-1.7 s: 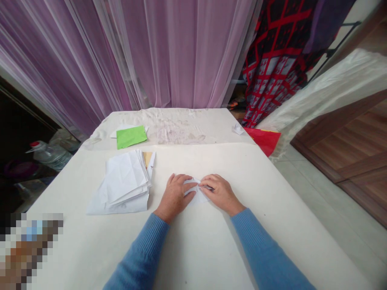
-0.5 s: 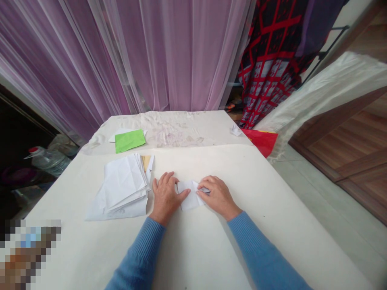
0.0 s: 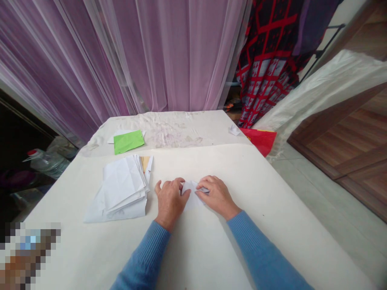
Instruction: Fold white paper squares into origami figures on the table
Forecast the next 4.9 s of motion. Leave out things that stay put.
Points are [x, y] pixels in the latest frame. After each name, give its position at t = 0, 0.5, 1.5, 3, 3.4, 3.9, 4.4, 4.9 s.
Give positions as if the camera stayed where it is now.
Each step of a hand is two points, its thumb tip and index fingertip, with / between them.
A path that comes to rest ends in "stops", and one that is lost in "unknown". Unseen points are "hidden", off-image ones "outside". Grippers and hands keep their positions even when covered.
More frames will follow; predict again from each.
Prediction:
left hand: [187, 190]/[184, 183] [186, 188]/[187, 186] [187, 187]/[188, 187] [193, 195]/[195, 195] [193, 195]/[194, 195] [193, 195]/[194, 195] [192, 196]/[194, 195] [191, 201]/[197, 197]

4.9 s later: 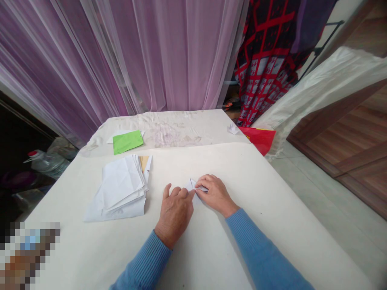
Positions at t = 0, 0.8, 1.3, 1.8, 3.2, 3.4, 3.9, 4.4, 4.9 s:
left hand: [189, 200]/[195, 196] [193, 202]/[194, 194] [186, 196]/[188, 194] [190, 201]/[191, 192] stops
right hand: [197, 189]/[195, 190] [203, 188]/[198, 184] [195, 183]/[189, 179] [195, 185]/[187, 179] [208, 199]/[202, 190] [206, 197]/[199, 189] [192, 186]/[188, 180] [191, 185]/[185, 177] [189, 187]/[185, 179]

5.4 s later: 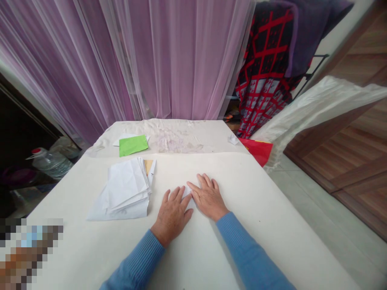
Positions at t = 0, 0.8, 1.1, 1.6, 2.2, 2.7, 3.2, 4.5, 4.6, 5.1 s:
white folded paper: [190, 199] [188, 195] [187, 196] [185, 198] [184, 196] [187, 196] [186, 197] [184, 197] stops
left hand: [191, 208]/[191, 195] [193, 198]/[188, 183] [192, 201]/[186, 186] [185, 208]/[181, 192] [184, 203]/[180, 196] [189, 203]/[186, 191] [185, 205]/[183, 193] [182, 207]/[180, 194] [180, 209]/[178, 196] [179, 211]/[178, 197]

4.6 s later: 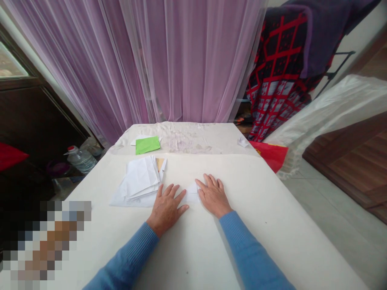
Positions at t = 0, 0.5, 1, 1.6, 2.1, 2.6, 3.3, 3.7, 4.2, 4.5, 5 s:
left hand: [187, 204]/[186, 192] [186, 205]/[185, 193] [187, 204]/[186, 193] [189, 202]/[191, 190] [190, 203]/[193, 191] [189, 201]/[193, 194] [183, 192]/[183, 192] stops
right hand: [200, 190]/[196, 180] [195, 192]/[190, 185] [199, 189]/[198, 179] [206, 203]/[201, 192] [204, 203]/[199, 197] [205, 197]/[201, 198] [207, 193]/[205, 196] [206, 190]/[208, 195] stops

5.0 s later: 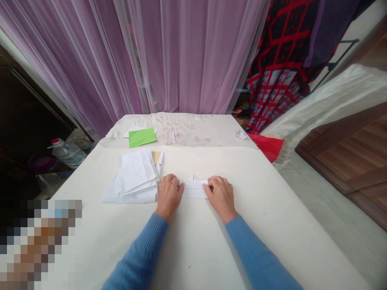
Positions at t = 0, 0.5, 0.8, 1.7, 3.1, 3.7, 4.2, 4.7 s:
left hand: [181, 184]/[180, 187] [177, 184]/[183, 184] [182, 185]/[183, 184] [186, 186]/[183, 184] [179, 182]/[181, 184] [201, 199]/[201, 185] [192, 199]/[192, 184] [189, 197]/[190, 184]
right hand: [206, 184]/[208, 189] [209, 186]/[202, 187] [196, 184]/[202, 187] [207, 186]/[208, 187] [210, 185]/[207, 186] [209, 184]/[207, 186] [209, 184]/[206, 184] [195, 197]/[193, 182]

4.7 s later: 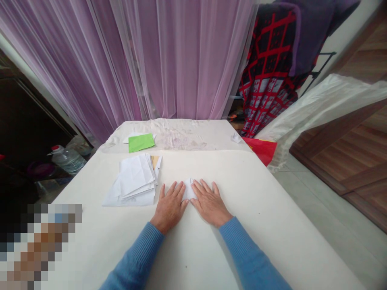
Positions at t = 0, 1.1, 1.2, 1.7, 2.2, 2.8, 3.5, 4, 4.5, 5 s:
white folded paper: [189, 190] [189, 188] [190, 188] [203, 169] [192, 186] [190, 188] [189, 191] [189, 190] [192, 191] [194, 193]
left hand: [187, 199]/[187, 186] [181, 195]/[182, 186] [181, 195]/[182, 186] [179, 195]/[179, 180] [179, 197]/[182, 181] [174, 196]/[183, 192] [179, 203]/[183, 197] [185, 200]/[188, 196] [190, 194]/[196, 184] [191, 194]/[196, 184]
right hand: [192, 199]/[190, 185] [198, 190]/[197, 184] [199, 189]/[197, 184] [204, 174]/[200, 166] [209, 175]/[205, 171] [207, 180]/[203, 180] [202, 187]/[201, 185] [200, 187]/[197, 186] [200, 191]/[195, 191] [199, 192]/[195, 187]

